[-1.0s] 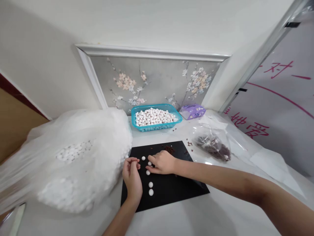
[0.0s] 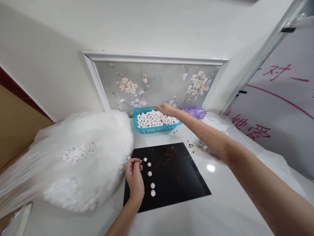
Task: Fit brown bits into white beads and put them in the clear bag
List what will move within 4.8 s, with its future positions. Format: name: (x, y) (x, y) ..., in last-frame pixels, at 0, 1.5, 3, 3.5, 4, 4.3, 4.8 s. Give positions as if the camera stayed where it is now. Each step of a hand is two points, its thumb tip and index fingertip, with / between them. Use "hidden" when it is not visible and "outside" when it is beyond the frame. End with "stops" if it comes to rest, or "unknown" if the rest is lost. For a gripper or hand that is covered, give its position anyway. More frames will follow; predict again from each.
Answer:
white bead: (153, 193) (153, 193) (162, 165) (159, 162) (160, 146) hidden hidden
white bead: (153, 186) (153, 186) (161, 160) hidden hidden hidden hidden
left hand: (138, 162)/(139, 162) (137, 162)/(138, 162) (138, 163)/(139, 162) (146, 160)/(146, 160) (149, 160)/(149, 160) (146, 160)/(146, 160) (152, 165)/(153, 166)
right hand: (154, 106)/(157, 112) (146, 143)/(151, 142) (158, 151)/(162, 161) (157, 155)/(154, 158) (155, 137)/(154, 141) (153, 113)/(154, 112) (183, 164)/(181, 163)

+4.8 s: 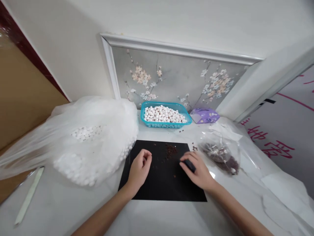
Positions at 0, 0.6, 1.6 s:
left hand: (151, 157)/(152, 159) (152, 168)/(150, 152) (174, 172)/(165, 143)
right hand: (182, 164)/(181, 163) (180, 179)/(173, 172) (182, 176)/(176, 169)

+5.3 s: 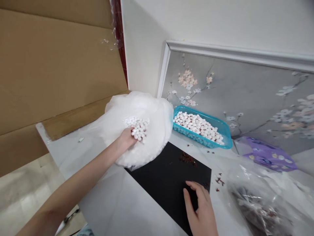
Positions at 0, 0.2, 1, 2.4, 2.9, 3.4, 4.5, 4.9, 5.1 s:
handful of white beads: (137, 133) (135, 135) (137, 128) (176, 166) hidden hidden (166, 163) stops
left hand: (138, 128)/(141, 124) (138, 129)/(139, 127) (140, 125)/(140, 128) (180, 170)/(179, 167) (173, 166)/(179, 160) (175, 165)/(178, 159) (186, 178)/(189, 180) stops
right hand: (186, 191)/(187, 184) (187, 191)/(187, 184) (186, 191)/(187, 183) (187, 190)/(186, 183) (191, 187)/(189, 182) (203, 170)/(198, 161) (196, 179)/(195, 175) (193, 181)/(190, 178) (192, 181)/(189, 177)

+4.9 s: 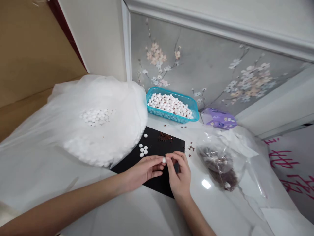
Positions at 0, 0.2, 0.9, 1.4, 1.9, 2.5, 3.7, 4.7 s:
white bead: (164, 161) (163, 159) (163, 158) (162, 158) (162, 159) (170, 150) (169, 148) (169, 148)
right hand: (169, 159)/(167, 157) (169, 159)/(166, 157) (165, 161)/(165, 155) (164, 161)/(163, 157) (163, 162)/(162, 159) (172, 150)/(171, 146) (171, 159)/(167, 159) (169, 163)/(163, 160)

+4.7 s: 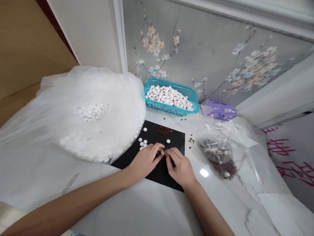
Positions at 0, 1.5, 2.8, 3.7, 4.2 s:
white bead: hidden hidden hidden (152, 145) (156, 154)
left hand: (161, 154)/(165, 150) (162, 154)/(164, 149) (162, 155)/(166, 148) (153, 147)/(157, 144) (156, 156)/(163, 147)
right hand: (169, 155)/(163, 154) (171, 158)/(163, 157) (181, 145)/(178, 149) (171, 154)/(170, 155) (167, 158)/(164, 158)

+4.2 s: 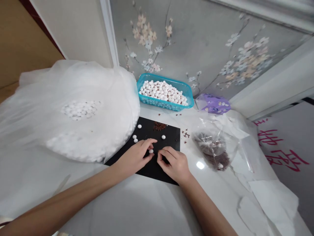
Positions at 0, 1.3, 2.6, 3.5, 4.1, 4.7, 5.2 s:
white bead: hidden (153, 153) hidden (165, 153) stops
white bead: (151, 151) (154, 144) (155, 145) (153, 153) (153, 149) (155, 150) (157, 150)
left hand: (151, 153)/(157, 143) (153, 155)/(159, 142) (153, 154)/(159, 141) (153, 153)/(156, 151) (152, 153)/(157, 145) (159, 149)/(164, 138) (157, 149)/(158, 149)
right hand: (162, 155)/(159, 155) (159, 157)/(153, 156) (160, 160)/(153, 157) (167, 129)/(164, 126) (172, 129)/(171, 129) (174, 135)/(172, 134) (175, 134)/(175, 134)

